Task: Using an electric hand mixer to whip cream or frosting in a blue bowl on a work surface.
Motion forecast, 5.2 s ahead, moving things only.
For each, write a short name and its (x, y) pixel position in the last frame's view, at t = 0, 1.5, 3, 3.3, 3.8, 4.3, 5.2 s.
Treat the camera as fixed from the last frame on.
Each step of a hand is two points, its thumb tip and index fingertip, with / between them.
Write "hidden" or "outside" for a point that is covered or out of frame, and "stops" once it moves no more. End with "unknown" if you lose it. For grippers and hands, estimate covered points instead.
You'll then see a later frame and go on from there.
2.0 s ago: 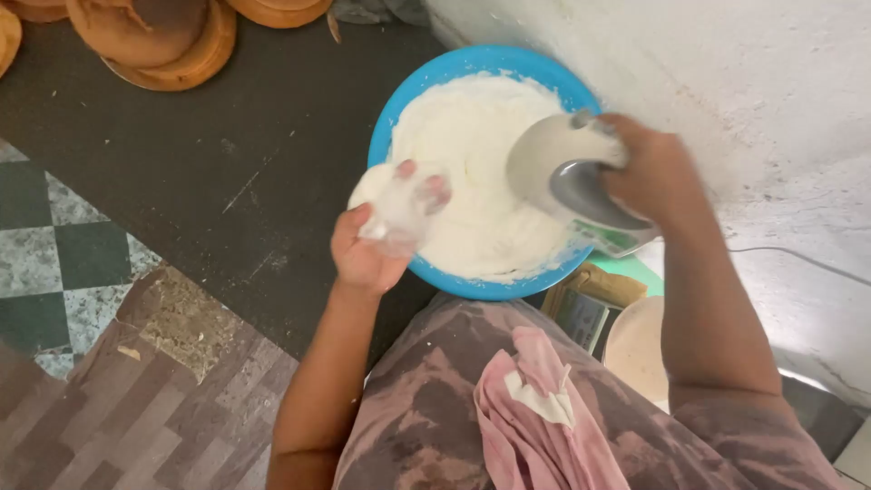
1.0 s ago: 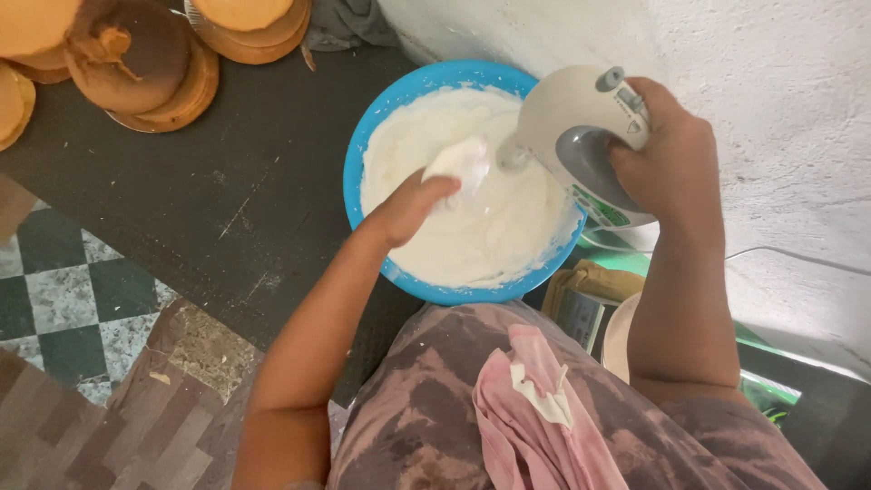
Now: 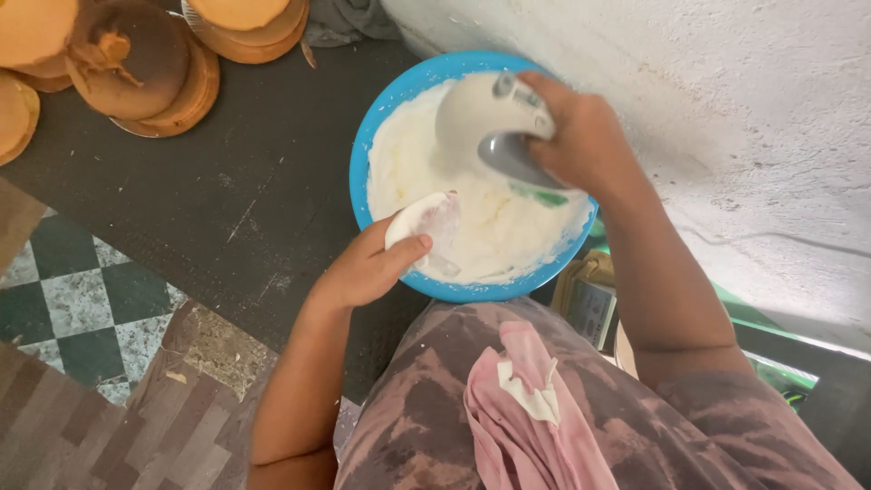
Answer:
white and grey electric hand mixer: (501, 133) (556, 154) (541, 127) (567, 154) (467, 197) (556, 127) (438, 241)
small clear plastic bag: (426, 229) (502, 88) (432, 139) (410, 193) (257, 250) (256, 260) (256, 260)
blue bowl of whipped cream: (474, 177) (474, 177) (474, 177) (474, 177) (474, 177) (452, 180) (440, 166)
left hand: (428, 234)/(448, 197) (501, 47)/(487, 75) (379, 135)/(389, 130) (370, 201)/(372, 190) (251, 263)/(222, 291) (356, 241)/(361, 223) (321, 156)/(325, 146)
right hand: (525, 136)/(516, 75) (582, 161)/(584, 104) (568, 129)/(565, 73) (605, 144)/(605, 90) (499, 198)/(484, 139) (577, 112)/(587, 63) (477, 256)/(434, 200)

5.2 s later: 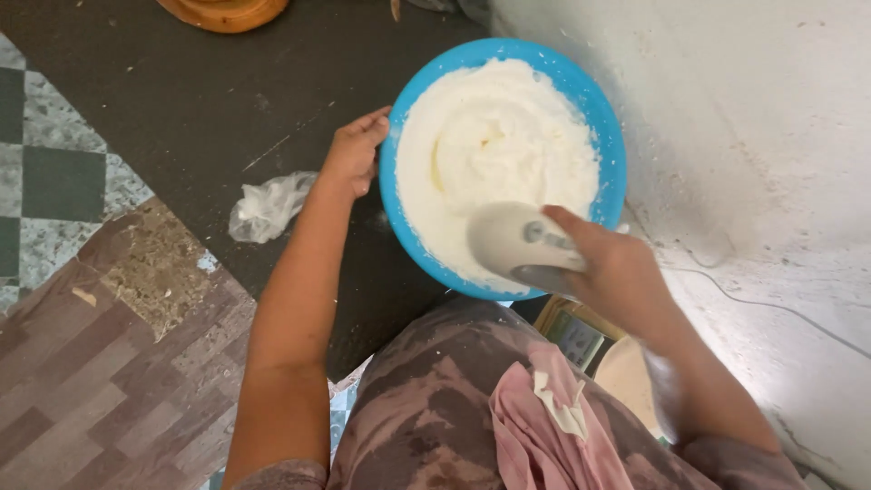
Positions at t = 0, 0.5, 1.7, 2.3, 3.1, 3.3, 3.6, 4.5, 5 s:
white and grey electric hand mixer: (524, 248) (509, 155) (526, 128) (573, 123) (540, 109) (583, 136) (582, 151) (538, 192) (534, 158)
left hand: (388, 118)/(390, 108) (388, 198)/(379, 182) (514, 130)/(522, 64) (569, 120)/(569, 60) (534, 136)/(527, 78) (575, 132)/(577, 77) (567, 148)/(566, 98) (524, 174)/(526, 126) (526, 129)/(521, 82)
right hand: (559, 274)/(536, 207) (542, 164)/(540, 111) (539, 159)/(556, 91) (591, 155)/(604, 92) (568, 163)/(570, 96) (611, 161)/(609, 98) (612, 174)/(600, 109) (551, 223)/(585, 150) unknown

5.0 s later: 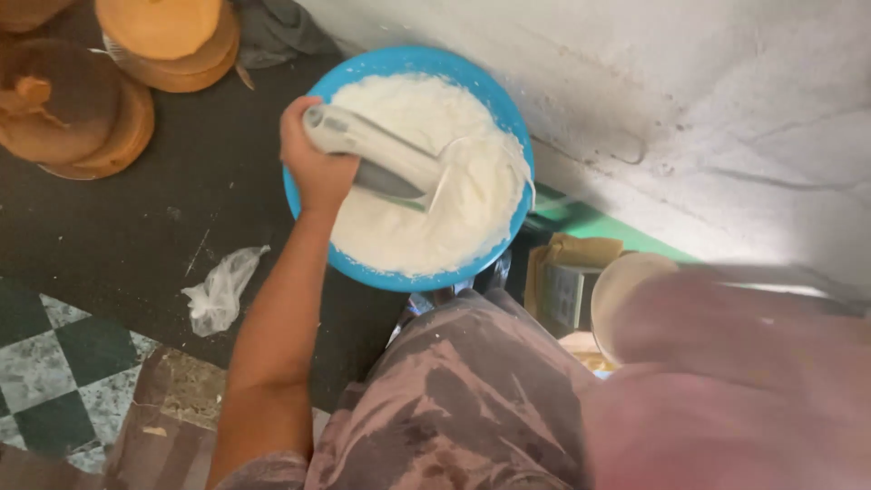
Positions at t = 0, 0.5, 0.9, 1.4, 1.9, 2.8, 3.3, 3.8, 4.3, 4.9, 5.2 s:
white and grey electric hand mixer: (378, 155) (430, 185) (379, 146) (424, 224) (464, 142) (487, 137) (370, 77) (298, 229) (489, 137) (286, 189) (373, 259)
blue bowl of whipped cream: (408, 169) (408, 169) (408, 169) (408, 169) (408, 169) (422, 166) (422, 174) (419, 156) (414, 156) stops
left hand: (360, 134)/(321, 101) (415, 167)/(378, 130) (369, 127)/(329, 97) (405, 199)/(370, 164) (450, 113)/(437, 77) (338, 264)/(321, 251) (284, 227)/(284, 205) (279, 161)/(286, 147) (331, 264)/(342, 252) (294, 230)/(302, 213) (275, 185)/(282, 175)

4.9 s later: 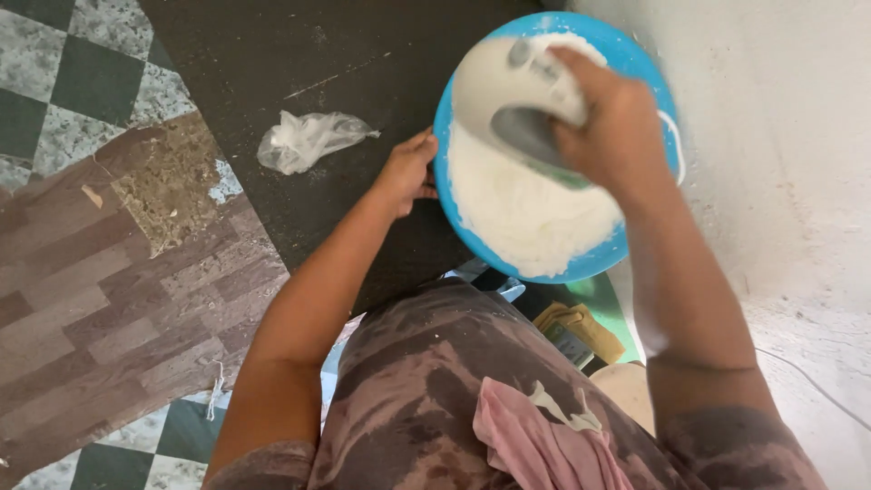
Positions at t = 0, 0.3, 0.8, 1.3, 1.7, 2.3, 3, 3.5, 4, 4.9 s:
white and grey electric hand mixer: (517, 106) (532, 226) (691, 141) (519, 124) (602, 241) (643, 149) (593, 206) (708, 133) (580, 61) (654, 146)
blue bowl of whipped cream: (555, 147) (555, 149) (555, 154) (556, 153) (555, 148) (550, 146) (551, 151) (553, 154) (553, 166) (553, 162)
left hand: (433, 136)/(443, 126) (448, 85)/(454, 80) (450, 220)/(455, 209) (433, 170)/(441, 158) (427, 125)/(438, 119) (434, 188)/(432, 172) (425, 130)/(425, 114) (440, 195)/(437, 176) (432, 164)/(434, 147) (441, 190)/(450, 185)
right hand: (552, 118)/(548, 54) (570, 244)/(563, 194) (726, 143)/(756, 97) (558, 145)/(555, 80) (609, 264)/(633, 210) (673, 159)/(703, 103) (624, 216)/(646, 153) (748, 130)/(772, 81) (624, 59)/outside (678, 166)/(724, 114)

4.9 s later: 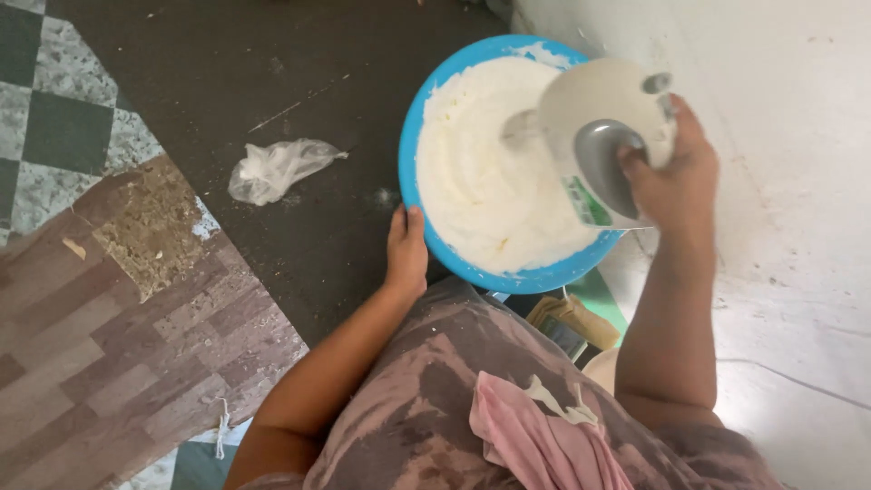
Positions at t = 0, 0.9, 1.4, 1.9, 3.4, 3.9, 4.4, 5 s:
white and grey electric hand mixer: (606, 139) (646, 217) (529, 99) (556, 122) (631, 131) (506, 74) (504, 241) (689, 188)
left hand: (411, 205)/(421, 198) (409, 163)/(396, 146) (400, 143)/(393, 126) (407, 133)/(403, 118) (415, 122)/(414, 110) (414, 220)/(422, 208) (402, 176)/(408, 168) (398, 137)/(394, 126)
right hand: (630, 155)/(665, 101) (680, 216)/(699, 171) (551, 101)/(573, 54) (591, 142)/(596, 89) (670, 133)/(682, 84) (551, 83)/(545, 12) (542, 278)/(546, 208) (722, 192)/(753, 151)

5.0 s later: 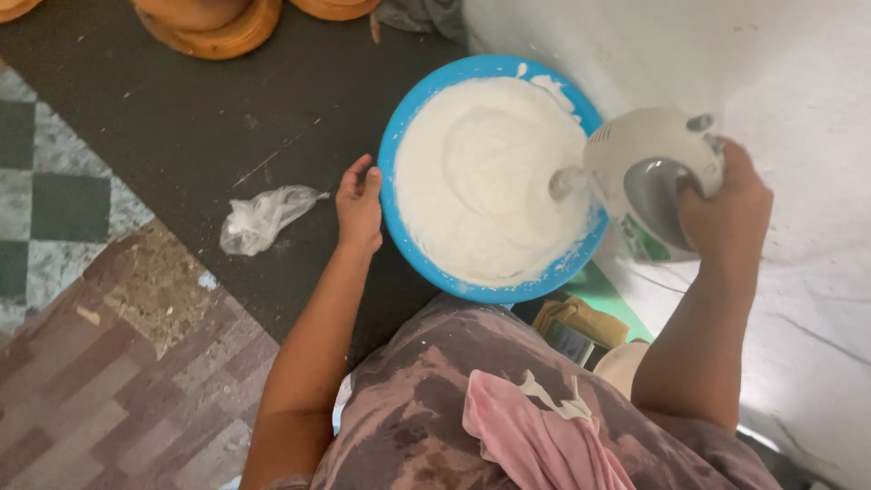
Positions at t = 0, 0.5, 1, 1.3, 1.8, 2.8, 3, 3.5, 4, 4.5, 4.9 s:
white and grey electric hand mixer: (656, 180) (586, 167) (604, 194) (578, 120) (531, 230) (514, 119) (564, 158) (553, 122) (530, 163) (498, 86) (455, 208)
left hand: (372, 170)/(368, 159) (401, 230)/(398, 218) (380, 209)/(367, 197) (413, 249)/(397, 229) (379, 194)/(366, 176) (379, 170)/(373, 152) (381, 166)/(374, 149) (378, 157)/(375, 143) stops
right hand: (687, 180)/(710, 137) (621, 155)/(629, 106) (635, 191)/(645, 145) (595, 122)/(620, 74) (572, 239)/(559, 191) (544, 126)/(553, 77) (592, 144)/(592, 104) (584, 131)/(583, 88) (570, 153)/(562, 121) (534, 86)/(524, 34) (495, 226)/(480, 163)

